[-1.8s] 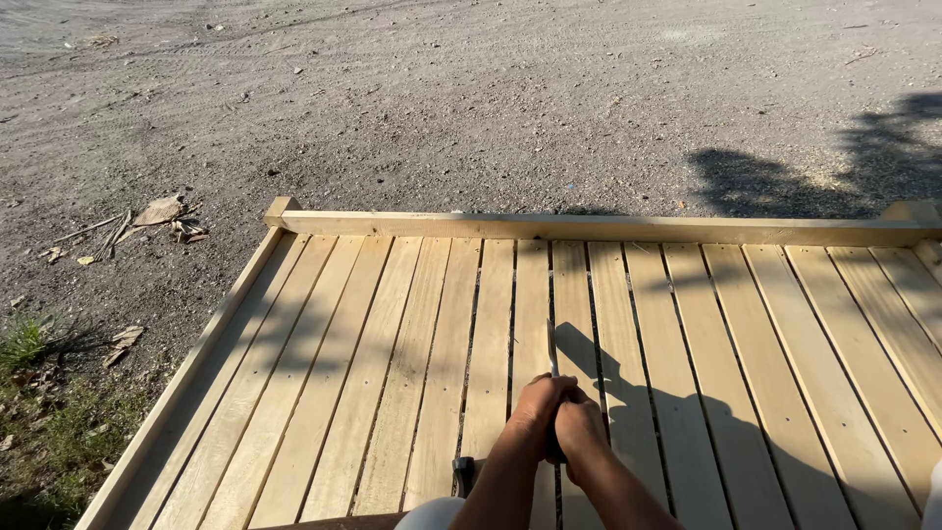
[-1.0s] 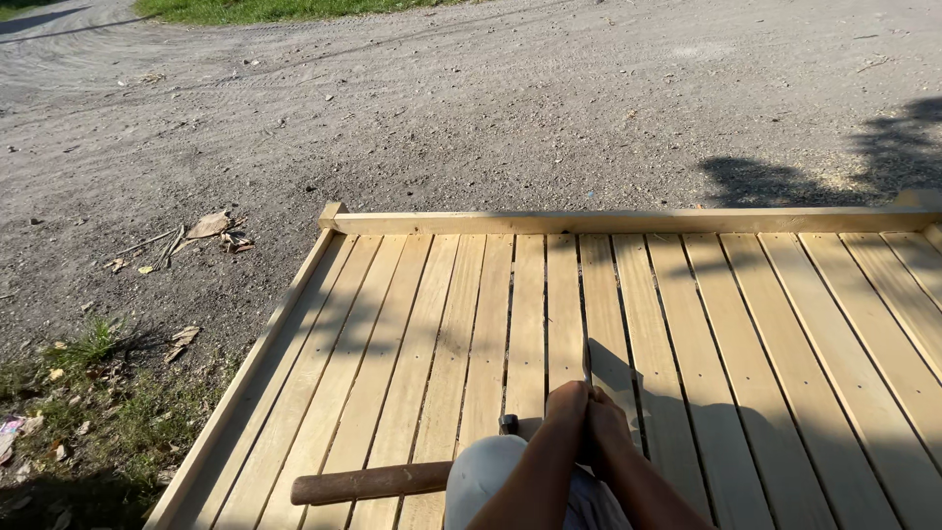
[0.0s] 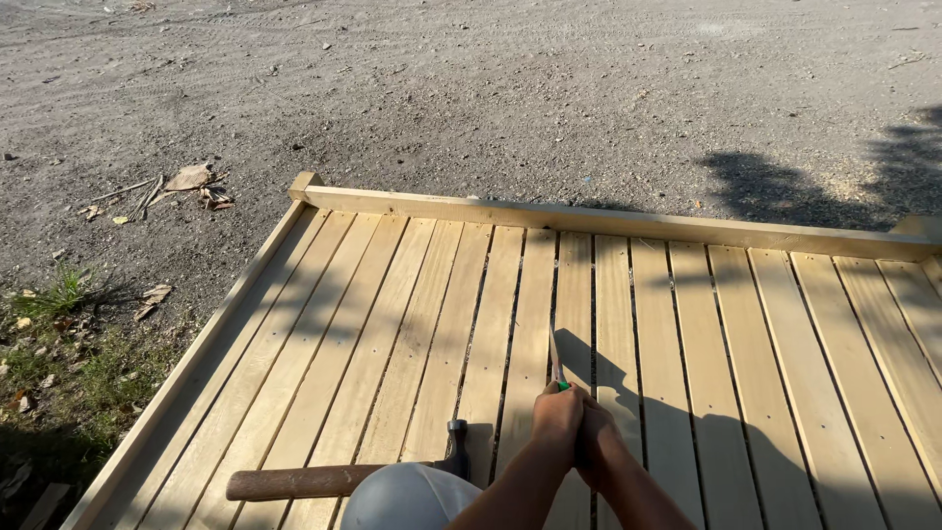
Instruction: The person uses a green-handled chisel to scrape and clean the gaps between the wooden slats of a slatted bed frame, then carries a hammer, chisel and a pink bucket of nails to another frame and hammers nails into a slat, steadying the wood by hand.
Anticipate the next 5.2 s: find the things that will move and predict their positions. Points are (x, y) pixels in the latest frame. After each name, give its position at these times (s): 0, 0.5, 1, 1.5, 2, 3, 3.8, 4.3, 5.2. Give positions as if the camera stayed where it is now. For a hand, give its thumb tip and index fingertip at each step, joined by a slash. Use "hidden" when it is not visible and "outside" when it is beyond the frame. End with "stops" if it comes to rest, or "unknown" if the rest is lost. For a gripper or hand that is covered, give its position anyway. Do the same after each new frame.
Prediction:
green-handled chisel: (559, 377) (560, 383) (567, 384) (566, 364) (559, 342) (557, 337) (554, 333) (557, 328) (547, 356)
left hand: (578, 386)/(586, 386) (581, 397)/(578, 392) (589, 394)/(571, 387) (587, 372)/(572, 371) (572, 351)/(562, 351) (556, 346)/(569, 353) (554, 336)/(566, 343) (555, 331)/(559, 332) (534, 326)/(527, 320)
right hand: (577, 389)/(559, 388) (580, 397)/(555, 401) (584, 394)/(563, 395) (580, 377)/(561, 380) (573, 350)/(557, 359) (556, 354)/(563, 337) (559, 339)/(542, 343) (561, 338)/(558, 329) (531, 400)/(560, 366)

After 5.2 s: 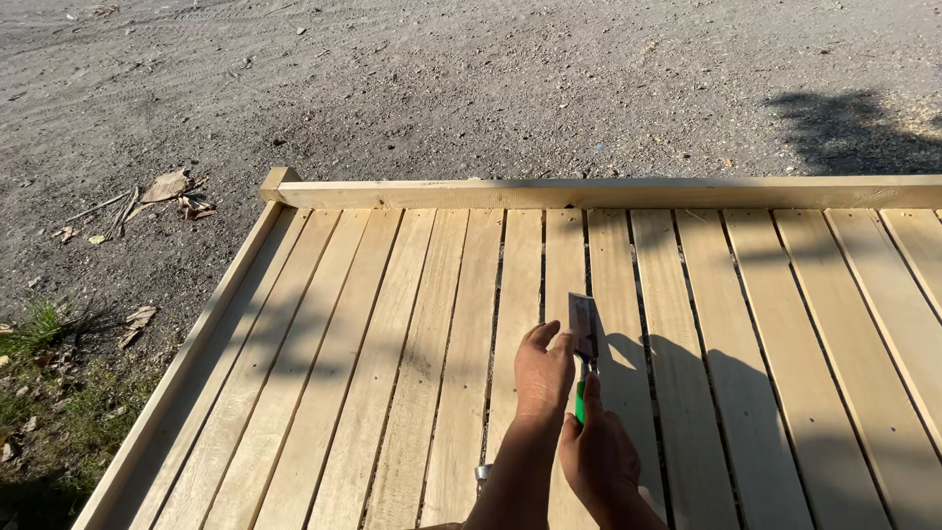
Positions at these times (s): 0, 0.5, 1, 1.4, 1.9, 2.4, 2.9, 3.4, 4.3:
green-handled chisel: (581, 365) (582, 348) (582, 347) (580, 339) (581, 342) (583, 337) (583, 310) (586, 301) (580, 345)
left hand: (564, 332)/(553, 324) (564, 327)/(553, 320) (567, 330)/(558, 326) (568, 332)/(564, 329) (570, 336)/(564, 331) (604, 336)/(582, 312) (625, 339)/(595, 305) (632, 347)/(599, 307) (627, 356)/(587, 306)
right hand: (567, 417)/(597, 374) (572, 395)/(598, 356) (571, 391)/(598, 352) (572, 383)/(598, 345) (570, 371)/(592, 354) (572, 374)/(581, 344) (595, 334)/(571, 320) (590, 327)/(575, 313) (583, 400)/(592, 381)

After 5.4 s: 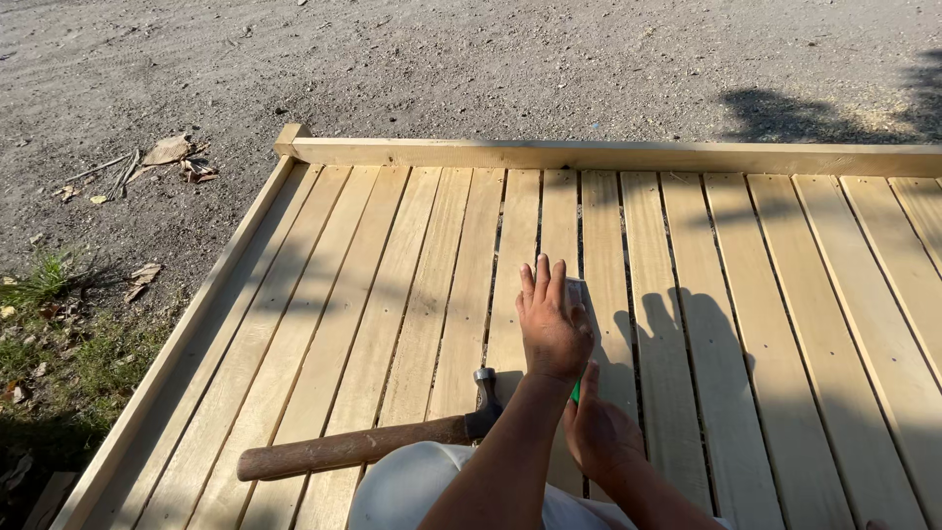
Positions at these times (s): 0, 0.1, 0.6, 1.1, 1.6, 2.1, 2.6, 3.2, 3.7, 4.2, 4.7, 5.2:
green-handled chisel: (575, 361) (577, 353) (578, 349) (578, 342) (574, 324) (576, 319) (571, 297) (573, 276) (585, 270) (587, 264) (593, 252) (598, 247)
left hand: (572, 311)/(557, 263) (572, 307)/(560, 258) (563, 294)/(551, 247) (567, 293)/(555, 249) (569, 299)/(556, 252) (575, 301)/(560, 252) stops
right hand: (570, 403)/(603, 361) (566, 394)/(601, 354) (569, 393)/(599, 355) (569, 389)/(598, 348) (559, 387)/(588, 348) (567, 385)/(569, 368) (555, 359)/(559, 349) (540, 331)/(548, 289) (590, 284)/(578, 282) (590, 277)/(584, 276) (599, 265)/(592, 262) (606, 256)/(598, 256)

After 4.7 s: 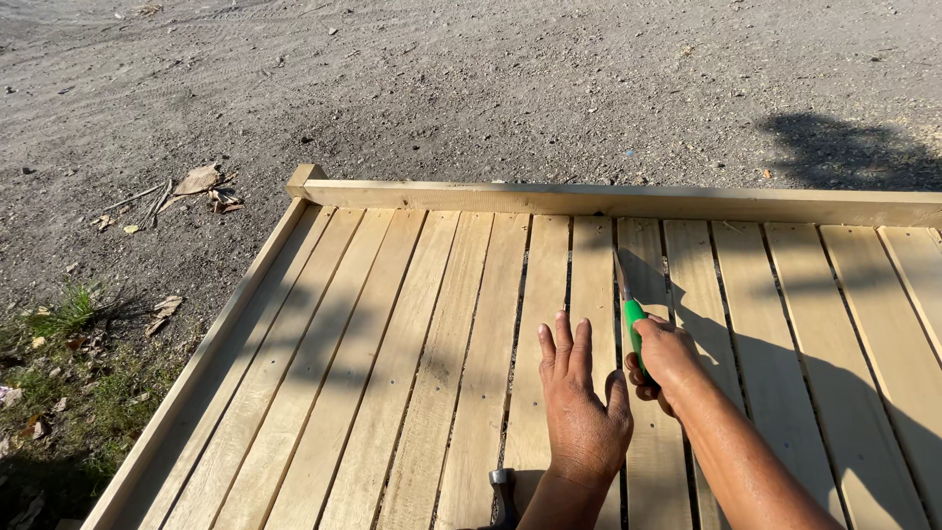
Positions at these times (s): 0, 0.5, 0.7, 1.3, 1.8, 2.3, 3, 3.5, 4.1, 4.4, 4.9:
green-handled chisel: (631, 308) (638, 303) (646, 308) (641, 306) (644, 311) (630, 348) (594, 424) (564, 435) (537, 405) (536, 399) (537, 383)
left hand: (615, 379)/(581, 322) (617, 380)/(582, 321) (627, 373)/(594, 319) (643, 358)/(610, 295) (614, 336)/(580, 273) (602, 327)/(560, 265) (556, 364)/(541, 314) (568, 396)/(566, 396) (544, 399)/(551, 398) (539, 388)/(545, 402) (541, 372)/(549, 382)
right hand: (639, 325)/(630, 319) (648, 315)/(637, 312) (661, 323)/(649, 327) (660, 319)/(646, 332) (656, 328)/(643, 331) (623, 371)/(624, 364) (584, 471)/(603, 442) (550, 494)/(583, 447) (516, 424)/(530, 413) (516, 418)/(529, 401) (517, 400)/(526, 377)

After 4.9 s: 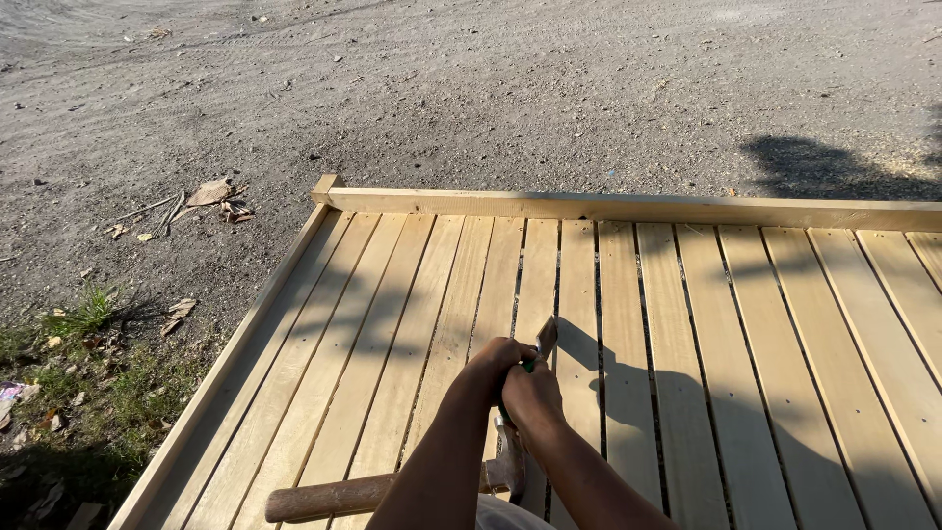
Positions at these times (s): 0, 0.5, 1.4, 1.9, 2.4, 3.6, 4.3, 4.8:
green-handled chisel: (531, 362) (534, 353) (535, 346) (536, 341) (543, 339) (542, 337) (546, 357) (537, 360)
left hand: (535, 355)/(542, 363) (527, 342)/(534, 351) (529, 342)/(541, 335) (526, 334)/(540, 332) (530, 337)/(546, 341) (532, 337)/(546, 343) (546, 351)/(552, 354) (536, 363)/(549, 355)
right hand: (516, 371)/(522, 356) (513, 358)/(515, 351) (519, 357)/(525, 343) (523, 347)/(520, 350) (533, 350)/(531, 345) (535, 346)/(527, 351) (531, 369)/(541, 360) (513, 401)/(546, 359)

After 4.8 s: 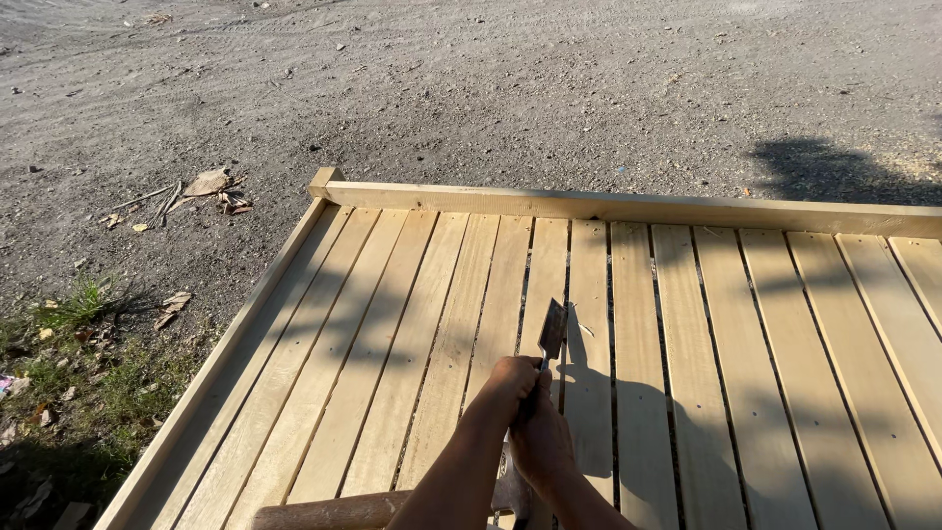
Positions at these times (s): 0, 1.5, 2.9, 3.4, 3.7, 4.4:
green-handled chisel: (542, 367) (548, 367) (557, 335) (563, 323) (556, 332) (556, 307)
left hand: (541, 369)/(554, 360) (553, 369)/(549, 380) (556, 337)/(559, 325) (557, 327)/(570, 322) (548, 338)/(561, 326) (544, 305)/(555, 322)
right hand: (517, 410)/(552, 366) (529, 386)/(548, 362) (558, 353)/(559, 333) (564, 331)/(549, 333) (551, 352)/(560, 331) (552, 307)/(540, 322)

